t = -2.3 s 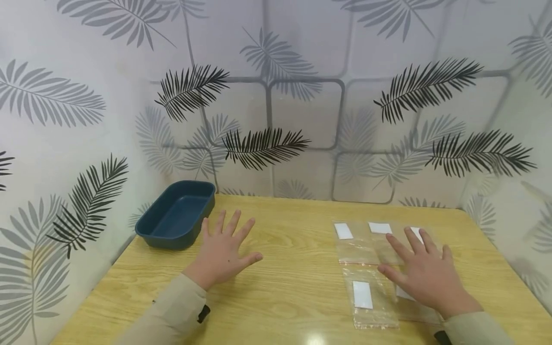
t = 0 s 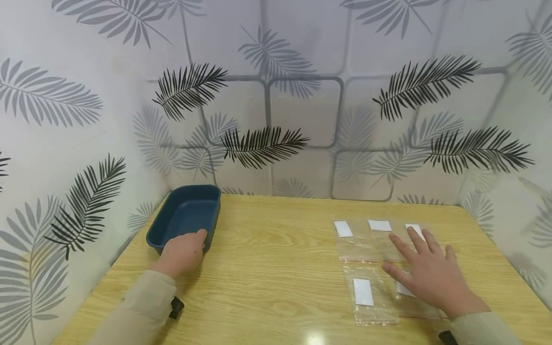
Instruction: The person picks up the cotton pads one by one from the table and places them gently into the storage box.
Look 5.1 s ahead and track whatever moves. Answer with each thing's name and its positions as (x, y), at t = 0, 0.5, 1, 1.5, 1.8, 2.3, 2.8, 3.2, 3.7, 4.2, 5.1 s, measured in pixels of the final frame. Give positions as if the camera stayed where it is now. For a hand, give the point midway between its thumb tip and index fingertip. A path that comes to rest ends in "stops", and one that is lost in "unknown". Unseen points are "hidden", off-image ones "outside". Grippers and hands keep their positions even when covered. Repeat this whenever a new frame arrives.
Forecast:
dark blue storage box: (185, 218) (211, 223) (234, 230) (258, 238) (277, 242) (299, 247) (308, 254) stops
left hand: (211, 239) (236, 248) (261, 257) (284, 267) (300, 273) (321, 282) (306, 239) (278, 227) stops

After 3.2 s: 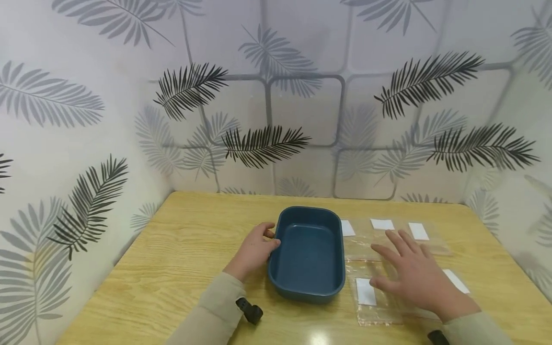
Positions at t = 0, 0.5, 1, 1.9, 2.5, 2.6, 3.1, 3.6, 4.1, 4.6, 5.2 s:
cotton pad in clear bag: (372, 296) (372, 296) (369, 294) (369, 292) (368, 264) (364, 261) (326, 247) (312, 244) (313, 271) stops
right hand: (364, 255) (359, 277) (358, 283) (359, 281) (358, 255) (354, 251) (321, 239) (307, 235) (319, 229) (334, 217) (340, 218)

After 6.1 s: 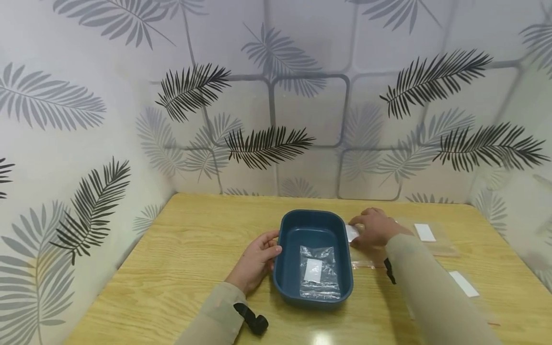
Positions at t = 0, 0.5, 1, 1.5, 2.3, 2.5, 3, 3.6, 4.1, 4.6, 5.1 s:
cotton pad in clear bag: (360, 243) (363, 246) (364, 249) (364, 247) (372, 239) (372, 234) (344, 238) (315, 246) (314, 268) stops
right hand: (346, 229) (350, 231) (351, 235) (353, 236) (360, 226) (360, 220) (337, 221) (308, 232) (316, 232) (333, 226) (358, 223)

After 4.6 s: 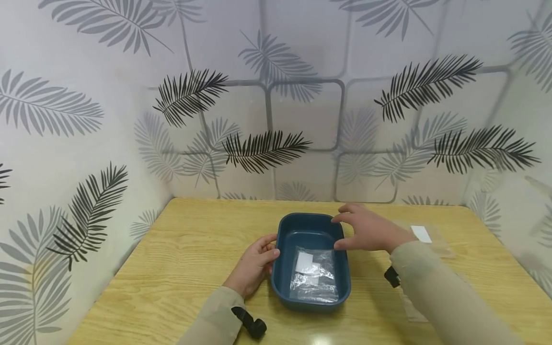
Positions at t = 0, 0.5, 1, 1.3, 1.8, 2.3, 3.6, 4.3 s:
cotton pad in clear bag: (387, 233) (387, 233) (387, 233) (387, 233) (388, 238) (389, 240) (390, 243) (386, 244)
right hand: (330, 229) (354, 225) (373, 223) (380, 223) (381, 224) (377, 227) (378, 233) (378, 234)

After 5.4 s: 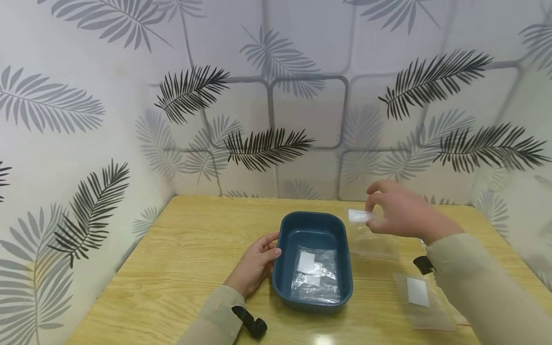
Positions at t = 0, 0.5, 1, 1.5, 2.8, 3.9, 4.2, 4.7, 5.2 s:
cotton pad in clear bag: (371, 235) (351, 235) (323, 246) (311, 251) (311, 266) stops
right hand: (364, 215) (347, 215) (322, 225) (312, 230) (340, 238) (403, 280) (403, 286) (401, 286) (399, 281)

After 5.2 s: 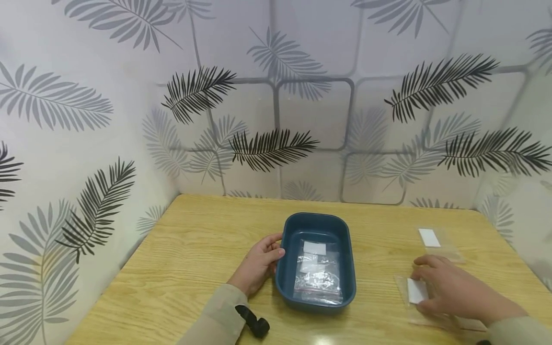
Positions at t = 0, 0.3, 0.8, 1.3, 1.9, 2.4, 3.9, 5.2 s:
cotton pad in clear bag: (423, 298) (420, 294) (402, 282) (389, 263) (354, 242) (326, 247) (321, 267) (321, 267)
right hand: (403, 284) (401, 281) (388, 268) (377, 249) (348, 232) (325, 236) (353, 242) (425, 269)

